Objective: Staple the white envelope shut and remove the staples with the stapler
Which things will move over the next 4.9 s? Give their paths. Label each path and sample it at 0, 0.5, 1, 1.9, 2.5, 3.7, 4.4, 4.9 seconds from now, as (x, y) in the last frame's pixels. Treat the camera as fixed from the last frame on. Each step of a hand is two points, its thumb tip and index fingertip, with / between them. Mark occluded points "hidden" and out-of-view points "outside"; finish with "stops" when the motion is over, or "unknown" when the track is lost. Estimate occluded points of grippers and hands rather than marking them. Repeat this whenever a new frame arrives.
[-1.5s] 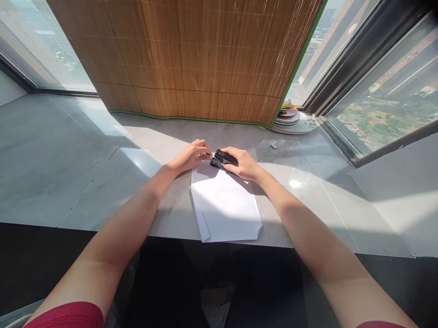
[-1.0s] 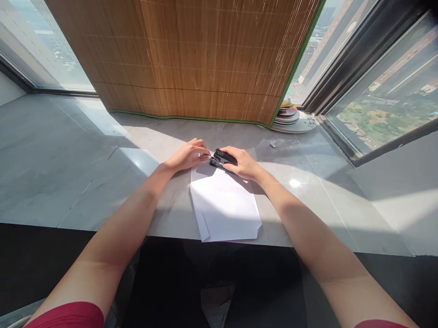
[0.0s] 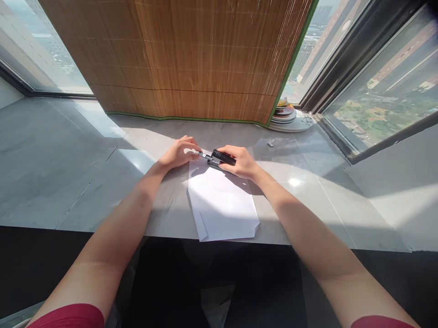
black and orange stapler: (221, 160) (221, 161) (221, 163) (248, 143) (250, 144) (242, 148) stops
white paper envelope: (222, 201) (222, 201) (222, 201) (225, 188) (210, 184) stops
left hand: (203, 156)/(203, 155) (215, 165)/(205, 163) (217, 170)/(206, 166) (203, 160)/(207, 156) (196, 152)/(207, 148) (198, 150)/(204, 146) stops
right hand: (220, 165)/(215, 156) (216, 164)/(213, 159) (216, 167)/(212, 162) (250, 140)/(248, 135) (249, 144)/(245, 137) (240, 144)/(236, 144) stops

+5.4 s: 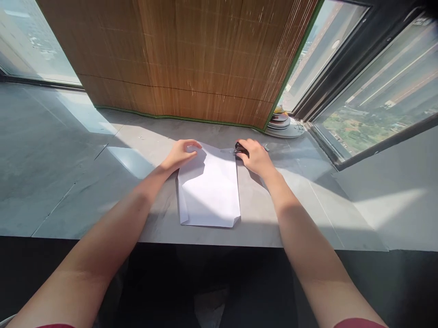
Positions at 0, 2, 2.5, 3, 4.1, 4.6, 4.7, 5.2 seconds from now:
black and orange stapler: (242, 150) (271, 175) stops
white paper envelope: (209, 186) (265, 196) stops

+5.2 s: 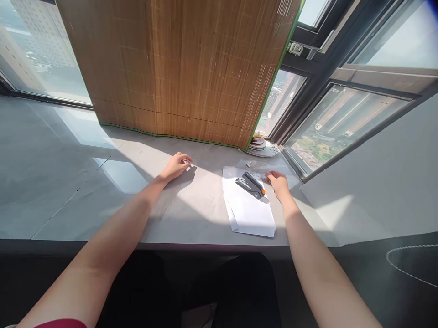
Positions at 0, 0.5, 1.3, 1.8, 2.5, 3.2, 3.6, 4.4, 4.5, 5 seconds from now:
black and orange stapler: (251, 186) (251, 186) (213, 182) (136, 184) (142, 184) stops
white paper envelope: (248, 204) (248, 204) (208, 202) (124, 208) (130, 208) (130, 208) (130, 208) (130, 208) (130, 208) (138, 206)
left hand: (188, 162)/(192, 163) (121, 167)/(120, 163) (63, 185)/(57, 177) (63, 185)/(59, 177) (64, 185)/(58, 177) (59, 185)/(55, 176) (58, 185)/(53, 176) (56, 188)/(51, 181) (55, 191)/(50, 185) (136, 195)/(125, 180)
right hand: (265, 170)/(266, 176) (261, 172)/(260, 171) (211, 170)/(208, 164) (134, 170)/(134, 159) (196, 174)/(206, 181) (252, 173)/(263, 183) (253, 171)/(264, 182) (253, 172)/(261, 181) stops

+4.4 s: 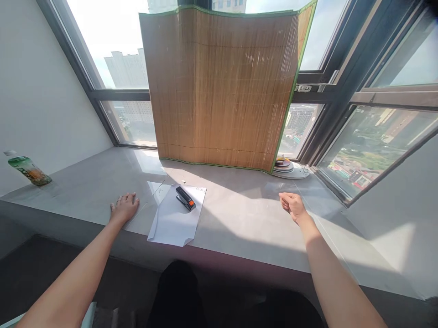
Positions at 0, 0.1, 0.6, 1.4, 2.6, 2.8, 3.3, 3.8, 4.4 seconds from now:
black and orange stapler: (185, 199) (185, 199) (185, 199) (239, 206) (243, 205) stops
white paper envelope: (177, 216) (177, 216) (181, 216) (237, 224) stops
left hand: (136, 199)/(134, 195) (136, 201)/(133, 197) (180, 208)/(173, 196) (235, 220)/(225, 204) (224, 200)/(216, 192) (211, 196)/(212, 191) stops
right hand: (277, 193)/(288, 203) (277, 192)/(288, 203) (275, 193)/(288, 203) (271, 194)/(284, 203) (256, 205)/(254, 204) (262, 207)/(254, 206) (259, 208)/(258, 211) (257, 201)/(253, 199) (244, 210)/(241, 203)

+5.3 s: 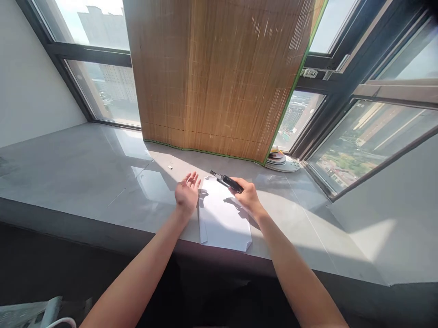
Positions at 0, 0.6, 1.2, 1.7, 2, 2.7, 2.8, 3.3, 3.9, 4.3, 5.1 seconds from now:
black and orange stapler: (230, 183) (231, 179) (219, 195) (231, 195) stops
small strip of metal staples: hidden (197, 189) (198, 186) (201, 184) (202, 183) (204, 187) (200, 190) hidden hidden hidden (231, 162)
left hand: (189, 175)/(195, 170) (193, 175)/(202, 171) (193, 169)/(206, 166) (192, 170)/(207, 168) (191, 169)/(200, 168) (198, 170)/(200, 176) (198, 171)/(199, 177) (199, 172)/(200, 182) (200, 173)/(199, 183) (199, 173)/(199, 182) (198, 170)/(199, 179)
right hand: (232, 185)/(228, 176) (231, 186)/(227, 178) (218, 192)/(214, 194) (200, 187)/(195, 191) (202, 186)/(197, 182) (205, 192)/(206, 184) (200, 197)/(201, 189) (196, 196)/(199, 198) (199, 193)/(198, 195) (198, 196)/(198, 200) (233, 166)/(234, 165)

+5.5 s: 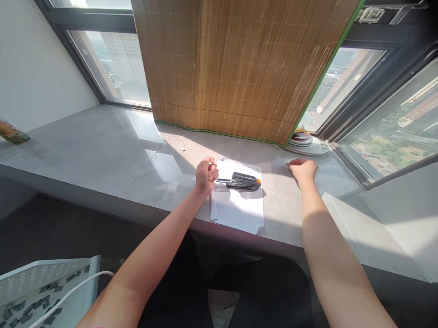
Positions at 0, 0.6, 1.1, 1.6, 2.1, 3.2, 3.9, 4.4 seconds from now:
black and orange stapler: (244, 181) (244, 181) (244, 181) (248, 177) (246, 170) (244, 171) (245, 171) (234, 176)
left hand: (211, 154)/(211, 163) (185, 153)/(188, 148) (183, 153)/(187, 152) (198, 155)/(201, 156) (218, 162)/(220, 165) (220, 170)/(219, 171) (220, 169)/(219, 170) (223, 175)/(217, 172)
right hand: (289, 165)/(288, 163) (280, 156)/(279, 156) (274, 156)/(272, 156) (248, 177)/(246, 174) (243, 176)/(243, 174) (243, 176)/(241, 173) (242, 176)/(242, 174) (231, 181)/(228, 178)

